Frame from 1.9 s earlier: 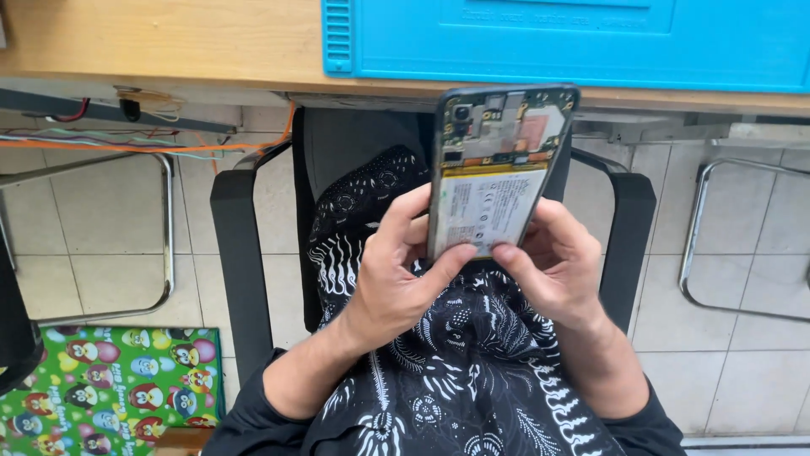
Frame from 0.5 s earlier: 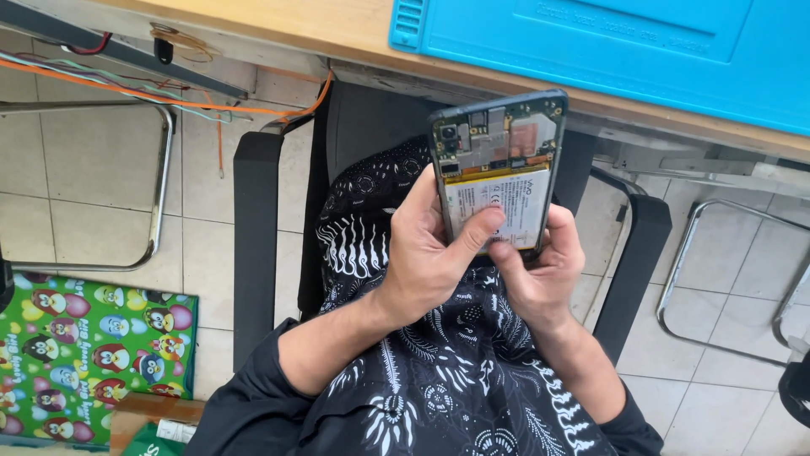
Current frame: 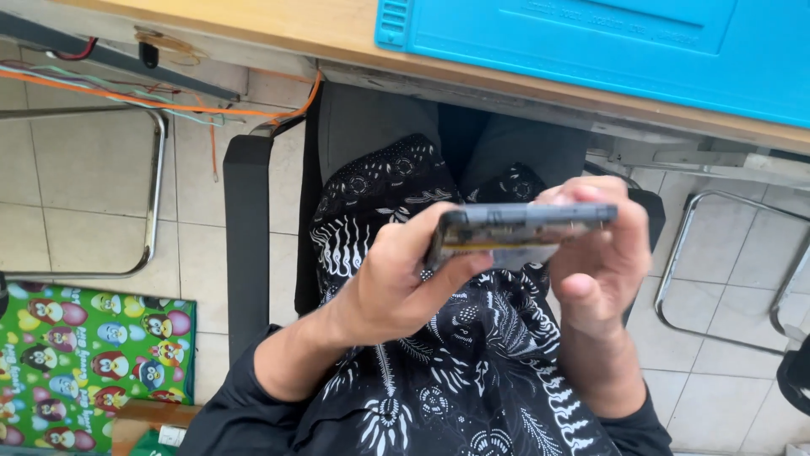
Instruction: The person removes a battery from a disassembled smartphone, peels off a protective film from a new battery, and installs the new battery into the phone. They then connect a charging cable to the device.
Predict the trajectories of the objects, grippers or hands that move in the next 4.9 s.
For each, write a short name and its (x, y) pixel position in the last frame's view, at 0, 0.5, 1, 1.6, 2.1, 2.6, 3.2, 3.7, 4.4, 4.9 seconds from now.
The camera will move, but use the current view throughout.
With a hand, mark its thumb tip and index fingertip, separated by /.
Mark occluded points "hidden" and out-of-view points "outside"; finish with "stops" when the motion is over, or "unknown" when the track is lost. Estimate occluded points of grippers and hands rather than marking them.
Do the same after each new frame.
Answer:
opened smartphone with exposed battery: (521, 233) (560, 350) (562, 369) (501, 186) (496, 188) (501, 194) (530, 159) (564, 143) (554, 146) (559, 153)
left hand: (485, 259)/(495, 222) (505, 321)/(538, 301) (502, 328)/(541, 312) (465, 204)/(491, 166) (465, 190)/(485, 172) (482, 190)/(501, 170) (474, 187)/(482, 189) (512, 215)/(516, 208) (503, 208)/(515, 193) (490, 208)/(492, 142)
right hand: (566, 290)/(580, 199) (565, 310)/(546, 307) (559, 327)/(548, 325) (492, 229)/(491, 206) (511, 205)/(496, 224) (527, 198)/(510, 229) (522, 218)/(514, 187) (531, 216)/(524, 185) (511, 211)/(523, 185) (516, 210)/(535, 176)

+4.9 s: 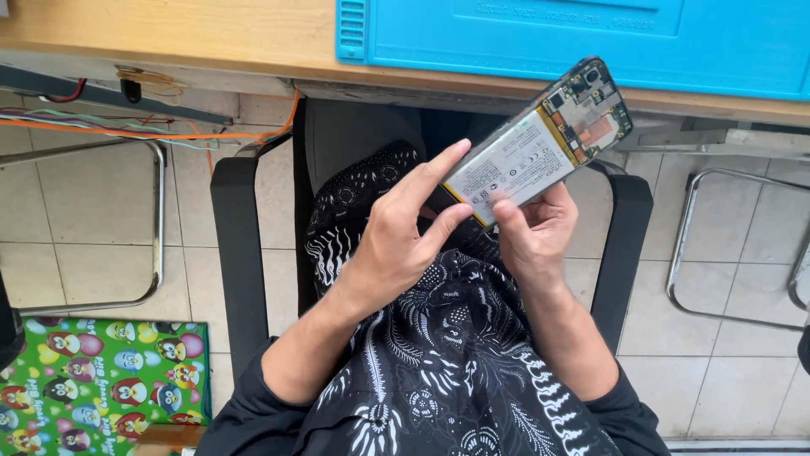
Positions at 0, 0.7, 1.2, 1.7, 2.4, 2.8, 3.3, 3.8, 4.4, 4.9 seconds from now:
opened smartphone with exposed battery: (532, 147) (545, 168) (506, 197) (510, 205) (522, 220) (487, 168) (473, 151) (469, 159) (488, 168) (614, 184)
purple charging cable: hidden hidden hidden hidden hidden hidden outside outside (21, 166) (121, 262)
left hand: (468, 206)/(462, 142) (490, 230)/(485, 165) (475, 197)/(479, 201) (480, 210)/(470, 218) (486, 238)/(461, 247) (348, 183)/(364, 168) outside (80, 141)/(97, 147) (256, 276)/(266, 277) (106, 246)/(146, 228)
right hand: (498, 206)/(515, 171) (569, 181)/(550, 167) (517, 205)/(507, 212) (529, 207)/(518, 225) (547, 203)/(537, 193) (476, 194)/(475, 171) (462, 170)/(473, 128) (458, 177)/(476, 141) (455, 193)/(459, 162) (586, 197)/(619, 156)

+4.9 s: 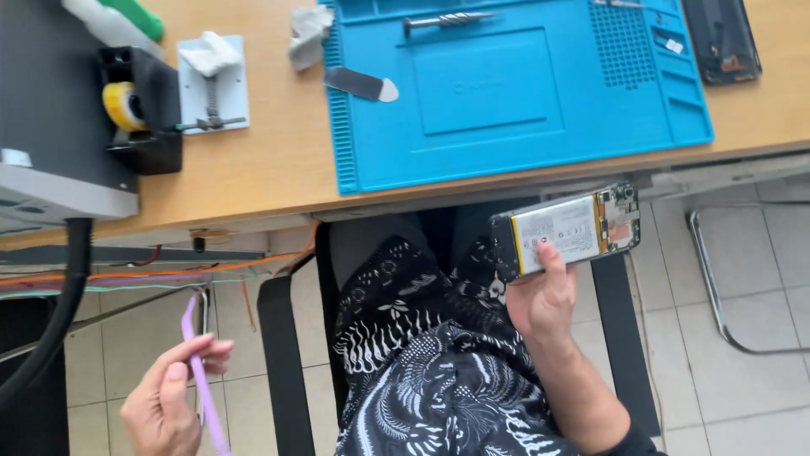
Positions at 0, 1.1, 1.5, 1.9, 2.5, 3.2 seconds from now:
opened smartphone with exposed battery: (566, 231) (571, 246) (586, 250) (589, 250) (597, 251) (607, 251)
purple charging cable: (199, 367) (316, 264) (312, 273) stops
left hand: (189, 354)/(216, 338) (445, 301)/(463, 269) (459, 294)/(457, 284) (458, 293)/(456, 286) (453, 295)/(450, 292) (453, 299)/(448, 297)
right hand: (545, 245)/(565, 210) (571, 265)/(553, 234) (583, 272)/(562, 237) (584, 273)/(567, 236) (569, 275)/(579, 231) (567, 280)/(601, 234)

